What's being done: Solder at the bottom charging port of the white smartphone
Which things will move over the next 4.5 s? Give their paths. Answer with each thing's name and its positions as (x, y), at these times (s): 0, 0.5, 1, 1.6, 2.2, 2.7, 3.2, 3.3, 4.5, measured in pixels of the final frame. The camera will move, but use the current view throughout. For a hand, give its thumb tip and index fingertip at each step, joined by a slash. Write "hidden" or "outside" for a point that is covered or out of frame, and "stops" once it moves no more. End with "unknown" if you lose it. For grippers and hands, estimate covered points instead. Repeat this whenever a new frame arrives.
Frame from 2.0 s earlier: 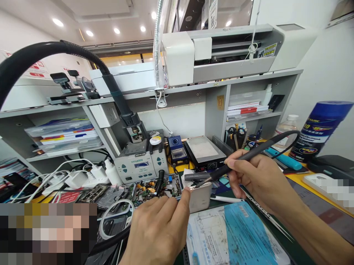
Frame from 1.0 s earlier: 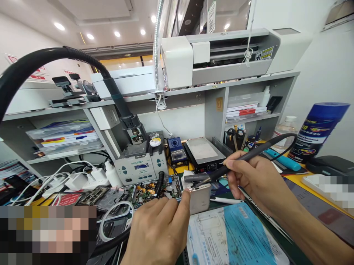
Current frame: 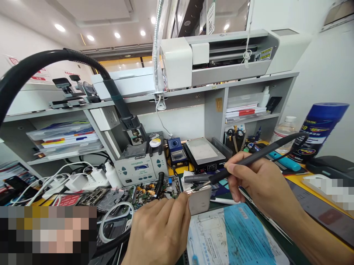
left hand: (187, 200)/(190, 199) (185, 203)/(190, 201) (185, 202)/(190, 204) (184, 206)/(187, 200) (185, 202)/(188, 191) (184, 202)/(188, 192) (184, 201)/(187, 195) (184, 201)/(187, 196) (185, 204)/(190, 201)

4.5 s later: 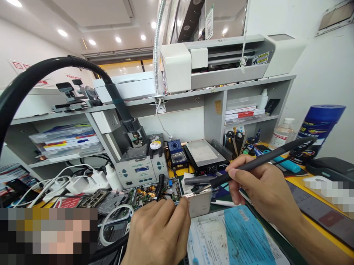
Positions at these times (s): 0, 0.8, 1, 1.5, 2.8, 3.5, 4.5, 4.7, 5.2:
black soldering iron: (246, 168) (244, 167) (244, 166) (243, 166) (243, 164) (245, 162) (258, 167) (258, 178) (260, 178)
white solder wire spool: hidden hidden hidden hidden (159, 232) (159, 232) (170, 172) (185, 170) (193, 176)
left hand: (185, 206)/(190, 203) (182, 206)/(186, 205) (182, 205)/(185, 208) (184, 190)/(181, 209) (212, 259)/(221, 259) (170, 254)/(168, 235) (175, 176)/(172, 178) (194, 173)/(185, 180) (211, 182)/(185, 172)
right hand: (226, 168)/(229, 174) (227, 163)/(231, 169) (227, 164)/(230, 171) (227, 164)/(230, 172) (233, 161)/(236, 167) (235, 159)/(239, 164) (233, 163)/(222, 156) (228, 180)/(217, 163) (228, 177)/(221, 162)

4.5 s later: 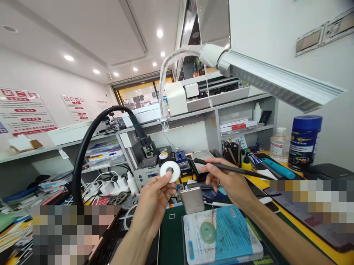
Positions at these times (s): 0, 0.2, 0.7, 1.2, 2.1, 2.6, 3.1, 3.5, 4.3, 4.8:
black soldering iron: (224, 167) (222, 174) (226, 175) (224, 173) (220, 181) (223, 184) (219, 182) (219, 184) (218, 162) (218, 170)
white solder wire spool: (170, 172) (179, 171) (184, 174) (174, 193) (172, 203) (173, 200) (174, 202) (173, 196) (164, 192) (164, 192)
left hand: (171, 173)/(170, 175) (182, 172)/(177, 176) (189, 175)/(178, 171) (177, 192)/(178, 187) (179, 199)/(179, 187) (178, 197)/(180, 190) (182, 198)/(180, 196) (177, 193)/(180, 193) (163, 188)/(169, 186) (163, 189)/(169, 187)
right hand: (207, 165)/(204, 161) (201, 175)/(200, 166) (203, 174)/(203, 165) (204, 175)/(203, 166) (200, 185)/(198, 175) (201, 187)/(198, 178) (199, 186)/(197, 177) (197, 186)/(197, 177) (214, 157)/(210, 160) (214, 165)/(217, 171)

